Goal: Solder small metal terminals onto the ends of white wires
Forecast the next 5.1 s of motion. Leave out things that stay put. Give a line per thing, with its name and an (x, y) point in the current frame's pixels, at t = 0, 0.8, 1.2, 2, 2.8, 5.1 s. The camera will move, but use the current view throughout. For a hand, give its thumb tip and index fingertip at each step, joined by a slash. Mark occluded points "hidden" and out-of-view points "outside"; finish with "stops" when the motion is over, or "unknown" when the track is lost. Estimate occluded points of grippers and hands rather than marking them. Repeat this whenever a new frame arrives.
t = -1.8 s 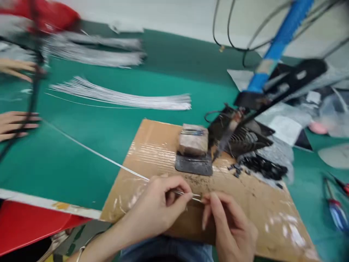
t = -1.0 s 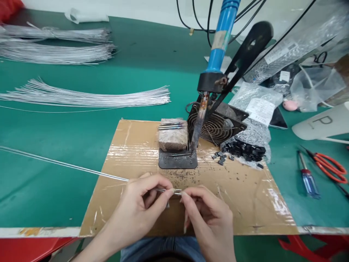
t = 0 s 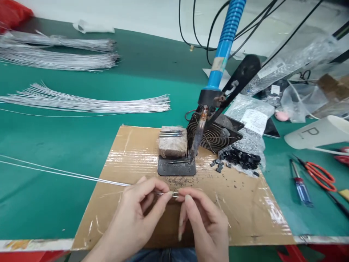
pair of thin white wires: (89, 178) (100, 178) (99, 177) (96, 175) (94, 177) (71, 186)
left hand: (167, 192)/(166, 200) (167, 194)/(167, 200) (168, 193)/(168, 202) (168, 196)/(166, 211) (168, 196)/(165, 208) (168, 194)/(166, 205)
right hand: (187, 194)/(178, 194) (178, 193)/(174, 196) (179, 194)/(173, 197) (178, 198)/(173, 203) (185, 197)/(173, 197) (177, 200)/(169, 201)

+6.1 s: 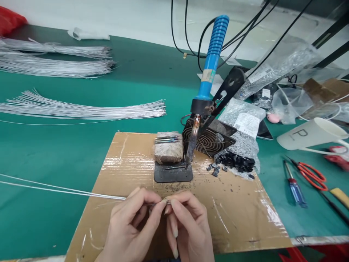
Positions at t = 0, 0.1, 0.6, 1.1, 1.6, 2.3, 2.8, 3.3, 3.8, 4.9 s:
pair of thin white wires: (85, 193) (85, 197) (86, 199) (87, 200) (84, 201) (82, 201) (82, 202) (82, 201) (81, 202) (82, 199)
right hand: (174, 198)/(168, 212) (176, 198)/(168, 210) (175, 197)/(169, 210) (176, 196)/(167, 207) (176, 194)/(168, 210) (174, 195)/(166, 205) (170, 197)/(165, 201) (172, 198)/(166, 205) (172, 199)/(167, 206) (176, 202)/(174, 214)

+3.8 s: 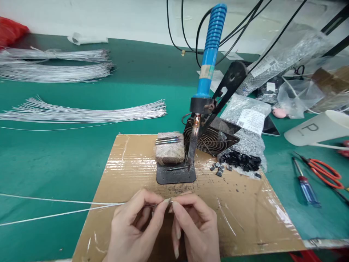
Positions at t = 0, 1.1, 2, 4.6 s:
pair of thin white wires: (85, 206) (86, 203) (84, 204) (29, 165)
left hand: (164, 202)/(163, 211) (165, 208)/(167, 218) (160, 206)/(164, 213) (126, 125)/(125, 118)
right hand: (174, 202)/(170, 208) (178, 205)/(177, 217) (175, 205)/(169, 216) unknown

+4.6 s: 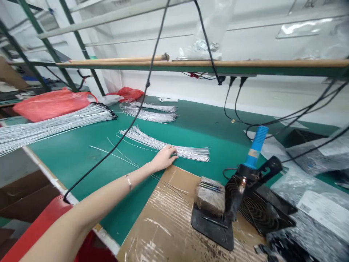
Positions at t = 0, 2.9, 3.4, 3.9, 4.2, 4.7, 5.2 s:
pair of thin white wires: hidden (150, 184) (152, 200) (153, 201) (155, 198) (156, 188) (168, 197)
left hand: (180, 157)/(180, 152) (154, 183)/(149, 192) (155, 198)/(149, 207) (158, 202)/(151, 210) (168, 223)/(173, 221) (205, 258)/outside (212, 247)/(205, 261)

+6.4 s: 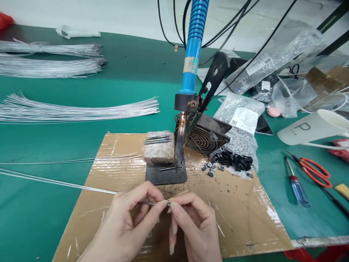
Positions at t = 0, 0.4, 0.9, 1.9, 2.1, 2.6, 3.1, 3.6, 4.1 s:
pair of thin white wires: (85, 187) (83, 188) (80, 188) (78, 189) (78, 189) (77, 191) (76, 193) stops
left hand: (164, 198)/(159, 215) (163, 200)/(157, 218) (166, 200)/(160, 215) (164, 200)/(160, 214) (164, 199)/(160, 214) (163, 199)/(161, 209) (162, 196)/(160, 206) (162, 198)/(161, 208) (162, 199)/(160, 212)
right hand: (174, 203)/(171, 210) (174, 205)/(171, 215) (176, 203)/(169, 211) (174, 202)/(168, 213) (174, 201)/(169, 213) (173, 199)/(167, 210) (176, 197)/(166, 197) (170, 200)/(165, 205) (171, 202)/(168, 210)

